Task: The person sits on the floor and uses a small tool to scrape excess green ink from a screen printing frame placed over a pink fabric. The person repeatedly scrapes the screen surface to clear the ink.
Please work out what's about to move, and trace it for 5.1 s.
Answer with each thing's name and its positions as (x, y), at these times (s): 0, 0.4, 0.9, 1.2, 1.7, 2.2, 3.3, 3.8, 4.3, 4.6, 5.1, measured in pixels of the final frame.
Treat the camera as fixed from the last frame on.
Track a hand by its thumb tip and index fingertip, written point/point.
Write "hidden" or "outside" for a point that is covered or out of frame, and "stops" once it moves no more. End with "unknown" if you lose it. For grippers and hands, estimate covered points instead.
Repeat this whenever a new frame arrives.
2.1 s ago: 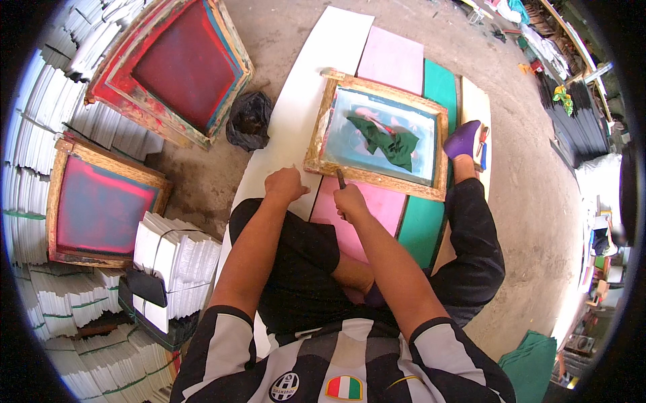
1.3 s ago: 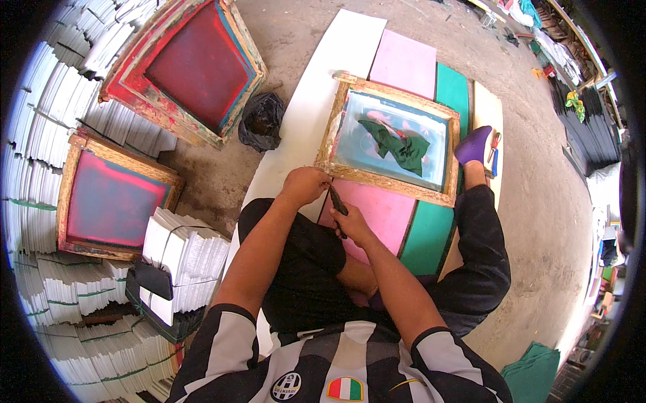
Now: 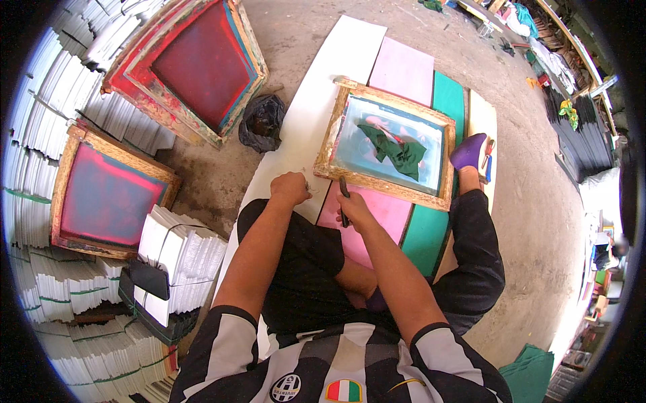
black pliers: (344, 197) (344, 191) (342, 204) (339, 206) (352, 198) (365, 196) (341, 202) (348, 203) (357, 197) (361, 196) (353, 190)
left hand: (308, 198)/(299, 188) (313, 196)/(300, 189) (324, 189)/(319, 182) (324, 189)/(321, 187) (298, 186)/(298, 186) (300, 188)/(297, 185) (326, 190)/(325, 189) (299, 185)/(298, 183) (303, 187)/(298, 183) (314, 190)/(305, 186) (320, 190)/(312, 187)
right hand: (337, 192)/(338, 201) (340, 197)/(345, 200) (335, 204)/(337, 208) (331, 209)/(333, 211) (346, 196)/(347, 196) (352, 186)/(357, 198) (339, 210)/(345, 209) (343, 199)/(342, 203) (353, 188)/(351, 192) (354, 188)/(353, 198) (350, 196)/(354, 199)

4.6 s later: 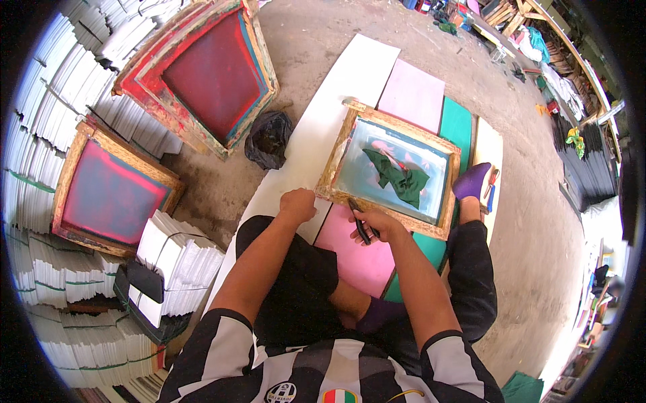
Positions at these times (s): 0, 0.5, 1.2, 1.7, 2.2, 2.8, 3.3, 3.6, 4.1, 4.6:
black pliers: (360, 220) (353, 213) (344, 231) (360, 221) (364, 221) (354, 220) (348, 232) (360, 221) (363, 219) (369, 215)
left hand: (314, 210)/(306, 206) (320, 211)/(313, 207) (329, 213)/(327, 212) (302, 207)/(302, 205) (313, 213)/(304, 207) (332, 208)/(332, 202) (331, 211)/(329, 209) (322, 210)/(319, 209) stops
right hand: (354, 212)/(352, 221) (349, 219)/(354, 222) (339, 234)/(341, 239) (356, 212)/(353, 216) (356, 212)/(357, 223) (346, 223)/(350, 225) (343, 229)/(342, 230) (357, 212)/(354, 215) (359, 208)/(356, 215) (359, 205)/(361, 215)

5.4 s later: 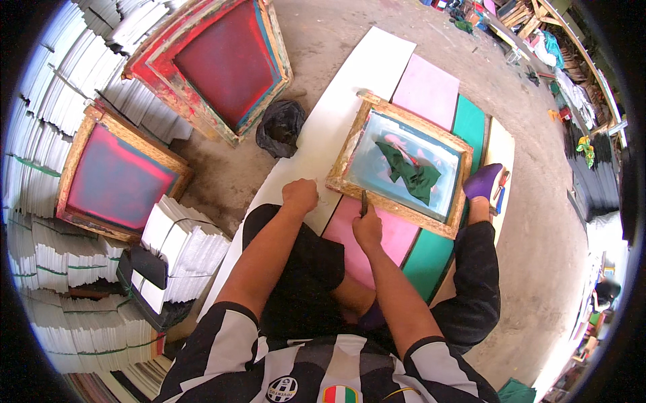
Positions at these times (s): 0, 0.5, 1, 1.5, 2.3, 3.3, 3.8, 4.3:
black pliers: (364, 206) (337, 211) (349, 215) (349, 213) (347, 216) (350, 215) stops
left hand: (312, 197)/(307, 193) (327, 199)/(325, 195) (309, 196)/(308, 193) (322, 202)/(313, 194) (332, 203)/(323, 199) (315, 198)/(310, 195) (325, 204)/(316, 195) (332, 202)/(325, 197)
right hand: (360, 216)/(365, 202) (334, 222)/(335, 216) (343, 207)/(343, 210) (342, 206)/(344, 209) (339, 217)/(341, 214) (346, 204)/(343, 210) (343, 202)/(345, 213) (343, 209)/(344, 212)

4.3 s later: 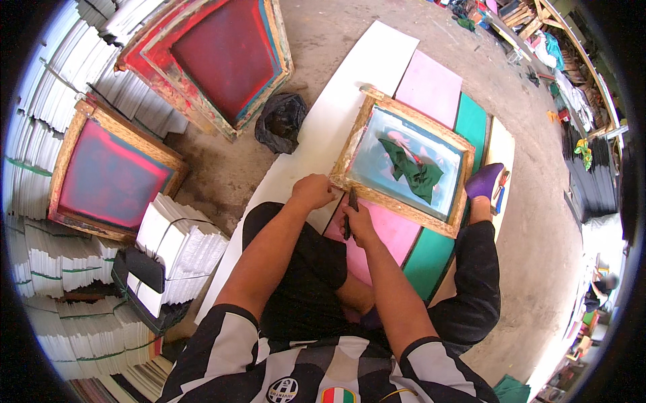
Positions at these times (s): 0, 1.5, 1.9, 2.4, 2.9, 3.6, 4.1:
black pliers: (351, 209) (360, 211) (358, 203) (350, 209) (364, 214) (373, 209) (358, 204)
left hand: (333, 199)/(326, 194) (333, 203)/(321, 195) (337, 201)/(326, 195) (339, 196)/(338, 193) (320, 196)/(321, 194) (317, 197)/(317, 193) (327, 200)/(322, 192)
right hand: (344, 206)/(344, 209) (350, 204)/(352, 203) (351, 204)/(354, 194) (347, 219)/(347, 218) (356, 213)/(354, 209) (362, 206)/(365, 211) (354, 209)/(361, 200)

